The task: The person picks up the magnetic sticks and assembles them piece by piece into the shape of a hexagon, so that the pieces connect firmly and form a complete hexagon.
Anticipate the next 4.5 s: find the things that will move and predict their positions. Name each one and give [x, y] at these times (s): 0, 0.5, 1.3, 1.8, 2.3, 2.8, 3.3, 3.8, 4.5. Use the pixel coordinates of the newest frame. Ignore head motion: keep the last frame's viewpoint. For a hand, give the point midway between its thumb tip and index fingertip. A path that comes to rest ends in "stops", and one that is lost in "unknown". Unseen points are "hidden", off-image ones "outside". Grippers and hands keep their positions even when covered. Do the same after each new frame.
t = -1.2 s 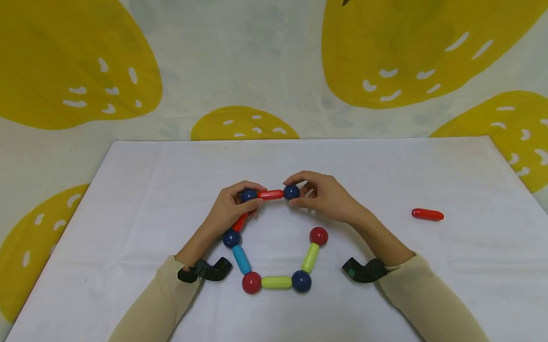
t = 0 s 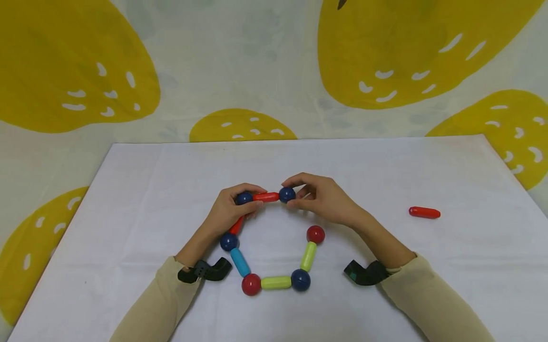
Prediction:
red magnetic stick: [425, 212] [425, 212] [425, 212] [425, 214] [420, 213] [388, 209] [348, 207] [315, 206] [302, 208]
right hand: [293, 197] [349, 191] [432, 210] [432, 215] [426, 215] [394, 211] [354, 210] [323, 211] [308, 212]

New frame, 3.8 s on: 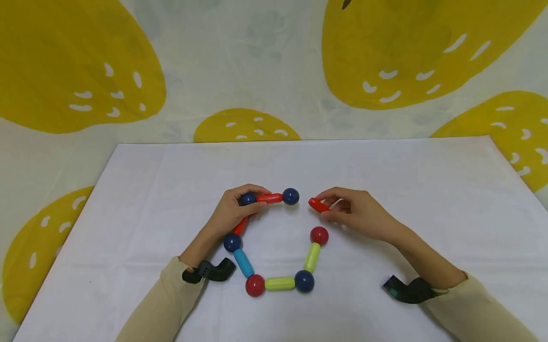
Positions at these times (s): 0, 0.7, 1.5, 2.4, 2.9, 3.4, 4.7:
magnetic stick and ball hexagon frame: [275, 245] [275, 243] [276, 242] [287, 229] [301, 208] [303, 204] [305, 204]
dark blue magnetic ball: [291, 197] [291, 197] [291, 198] [303, 189] [319, 172] stops
red magnetic stick: [319, 206] [306, 208] [305, 214] [318, 204] [331, 187] stops
left hand: [273, 199] [272, 199] [274, 199] [271, 191] [282, 177] [283, 175] [279, 213]
right hand: [326, 211] [312, 212] [310, 217] [322, 207] [336, 190] [336, 185] [348, 201]

